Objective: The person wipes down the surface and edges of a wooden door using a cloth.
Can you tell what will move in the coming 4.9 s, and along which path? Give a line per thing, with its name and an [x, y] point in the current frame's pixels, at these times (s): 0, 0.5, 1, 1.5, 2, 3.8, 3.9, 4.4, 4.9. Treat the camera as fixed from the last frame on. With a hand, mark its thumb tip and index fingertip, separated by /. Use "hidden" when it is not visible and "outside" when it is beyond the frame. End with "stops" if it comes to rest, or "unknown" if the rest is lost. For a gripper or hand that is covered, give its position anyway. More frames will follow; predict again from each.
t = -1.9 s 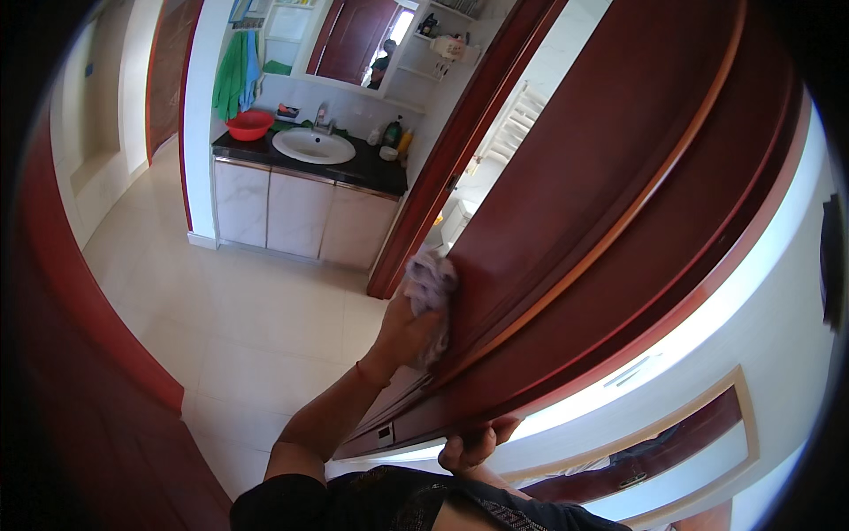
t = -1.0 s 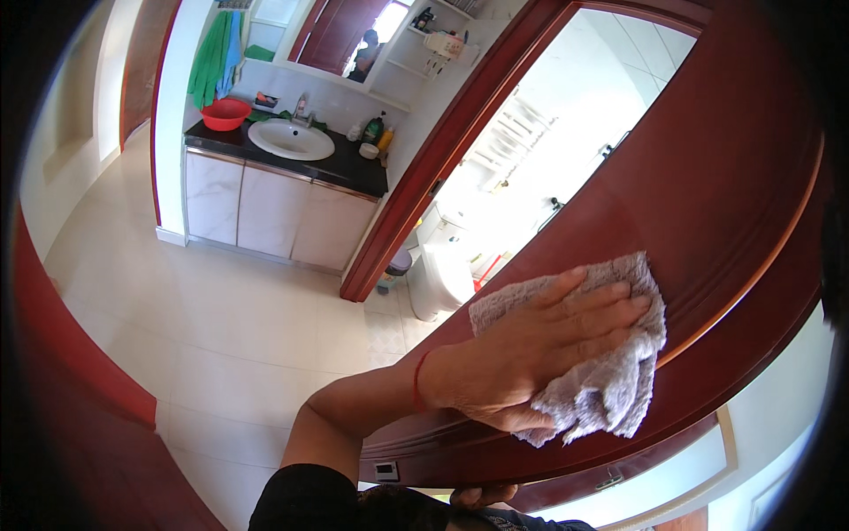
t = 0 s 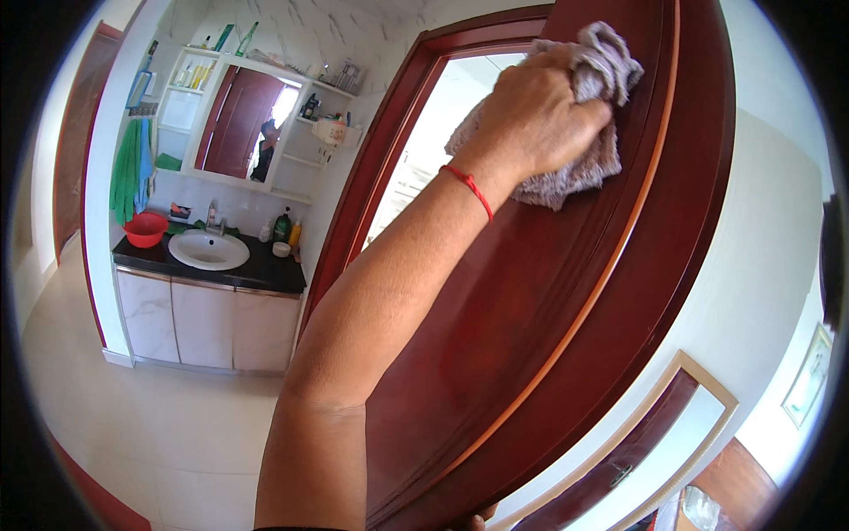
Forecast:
grey-purple cloth: [564, 119] [421, 380] [329, 486] [344, 493] outside [410, 520] [402, 523] outside outside
left hand: [595, 111]/[583, 112] [435, 415]/[423, 338] [329, 477]/[335, 475] [353, 496]/[351, 487] [336, 526]/[343, 525] [418, 519]/[407, 511] [408, 522]/[397, 515] outside/[450, 528] unknown
right hand: [440, 517]/[469, 503] outside/[477, 520] outside/[492, 526] outside/[508, 515] [468, 516]/[496, 491] outside/[439, 530] outside outside outside

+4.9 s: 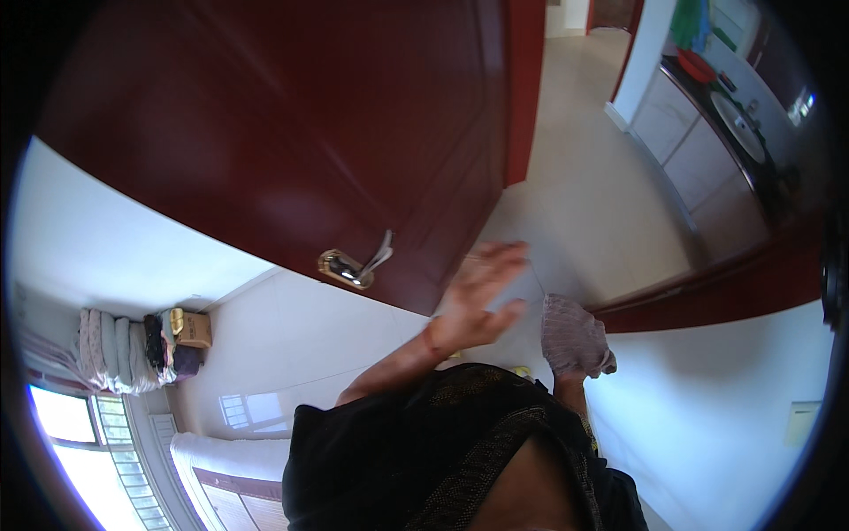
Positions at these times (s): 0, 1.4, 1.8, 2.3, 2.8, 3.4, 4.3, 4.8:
grey-purple cloth: [573, 337] [563, 294] [541, 254] [445, 24] hidden hidden hidden hidden
red wooden door with lever handle: [312, 133] [321, 128] [293, 87] [265, 9] [240, 17] [248, 3] outside outside
left hand: [514, 311]/[517, 270] [189, 197]/[191, 194] [173, 197]/[171, 197] [182, 188]/[191, 179] [179, 189]/[194, 181] [179, 177]/[189, 173] [184, 164]/[178, 173] [181, 157]/[177, 165]
right hand: [554, 327]/[554, 311] [538, 285]/[539, 271] [534, 229]/[525, 228] [495, 14]/[469, 7] unknown

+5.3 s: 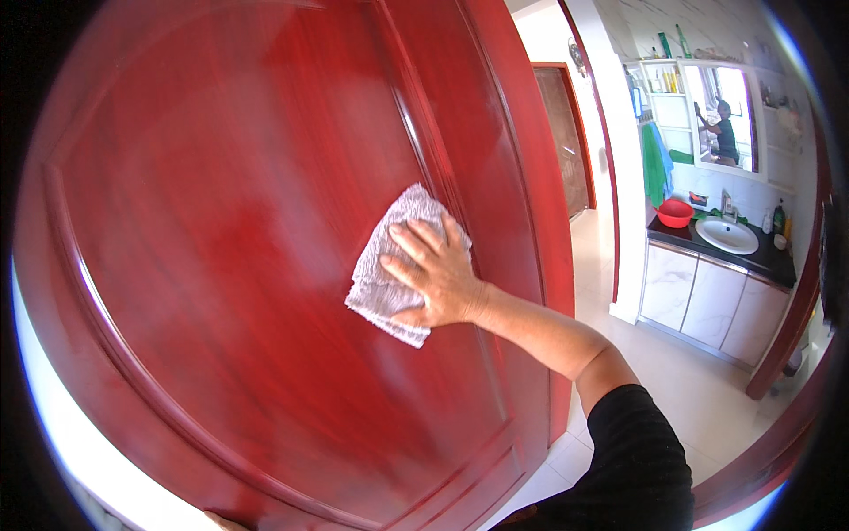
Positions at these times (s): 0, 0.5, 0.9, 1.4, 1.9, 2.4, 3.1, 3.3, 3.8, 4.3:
grey-purple cloth: [405, 263] [411, 75] [298, 75] [115, 256] [185, 243] [437, 163] [304, 164] [197, 112] [56, 200] [77, 297]
red wooden door with lever handle: [285, 265] [271, 274] [275, 279] [310, 330] [315, 318] [308, 298] [295, 306] [288, 303] [232, 333] [259, 370]
left hand: [204, 496]/[198, 490] [209, 509]/[207, 499] [212, 498]/[216, 488] [211, 484]/[224, 474] [207, 477]/[214, 466] [206, 484]/[204, 476] [206, 495]/[212, 482] [209, 492]/[224, 480] [214, 482]/[236, 486] [212, 468]/[233, 475]
right hand: [393, 311]/[383, 245] [379, 69]/[411, 41] [251, 87]/[288, 32] [108, 307]/[86, 249] [179, 287]/[155, 238] [417, 179]/[433, 138] [282, 186]/[286, 124] [167, 130]/[175, 74] unknown

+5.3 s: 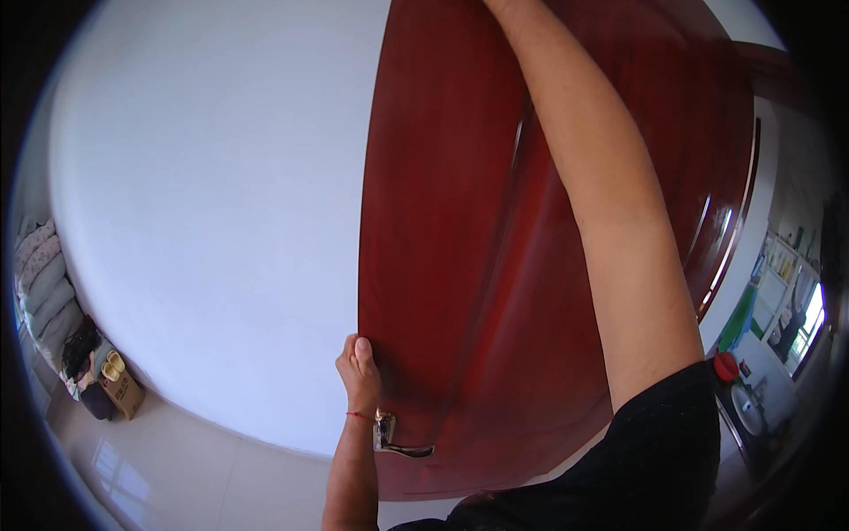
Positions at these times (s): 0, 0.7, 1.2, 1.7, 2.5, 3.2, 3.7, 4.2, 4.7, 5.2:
grey-purple cloth: hidden [397, 214] [555, 219] [655, 314] [578, 336] [611, 237] [626, 362] [649, 308] [673, 316] [678, 291]
red wooden door with lever handle: [524, 259] [535, 278] [523, 330] [518, 286] [508, 253] [531, 255] [519, 240] [521, 260] hidden hidden
left hand: [361, 336]/[367, 347] [336, 333]/[360, 325] [343, 350]/[358, 353] [331, 366]/[330, 355] [328, 366]/[318, 348] [326, 368]/[307, 352] [321, 368]/[303, 352] [345, 370]/[318, 354] unknown
right hand: outside [363, 263]/[354, 217] [529, 249]/[546, 211] [655, 309]/[669, 310] [555, 350]/[579, 332] [586, 255]/[618, 223] [626, 356]/[635, 360] [640, 306]/[657, 297] [676, 312]/[684, 311] [680, 284]/[688, 280]

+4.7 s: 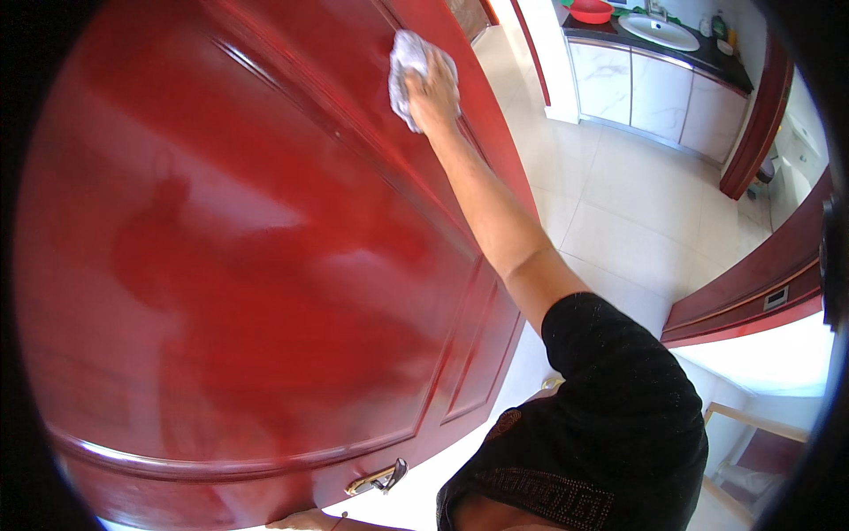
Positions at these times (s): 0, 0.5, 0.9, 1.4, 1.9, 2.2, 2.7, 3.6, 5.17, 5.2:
grey-purple cloth: [421, 80] [352, 82] outside [464, 122] [494, 179] [507, 192] [486, 301] [376, 340] [392, 393] [388, 389]
red wooden door with lever handle: hidden hidden hidden hidden hidden hidden hidden [299, 324] [310, 413] [309, 413]
right hand: [413, 75]/[432, 53] [333, 83]/[355, 47] outside [455, 113]/[473, 100] [492, 164]/[499, 153] [505, 180]/[508, 174] [487, 286]/[494, 283] [371, 352]/[389, 318] [398, 379]/[385, 385] [391, 374]/[381, 377]

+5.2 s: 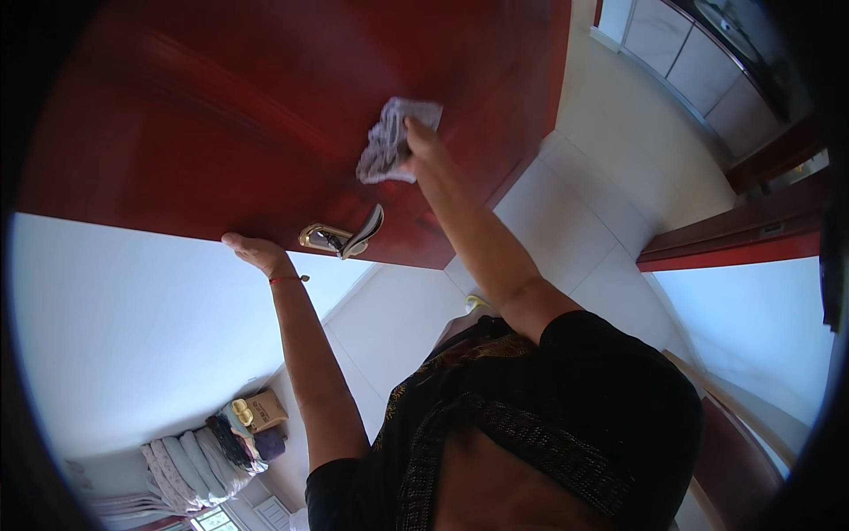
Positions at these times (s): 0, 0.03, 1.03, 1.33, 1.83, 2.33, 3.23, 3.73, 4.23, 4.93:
grey-purple cloth: [395, 138] [395, 126] [381, 105] [437, 147] [387, 189] [397, 224] [341, 216] [295, 213] [397, 208] [438, 236]
red wooden door with lever handle: [299, 119] [297, 120] [297, 119] [312, 109] [311, 122] [308, 131] [297, 107] [339, 104] [292, 127] [284, 133]
left hand: [224, 236]/[235, 214] [224, 236]/[236, 215] [255, 210]/[271, 218] [256, 207]/[273, 212] [249, 217]/[267, 221] [251, 215]/[268, 217] [260, 214]/[289, 202] [273, 215]/[308, 191] [266, 221]/[290, 203] [274, 224]/[283, 212]
right hand: [410, 120]/[390, 127] [407, 106]/[391, 112] [362, 111]/[402, 83] [428, 142]/[450, 130] [372, 204]/[397, 182] [393, 225]/[407, 212] [342, 238]/[352, 197] [309, 250]/[287, 222] [387, 221]/[411, 190] [446, 246]/[457, 216]

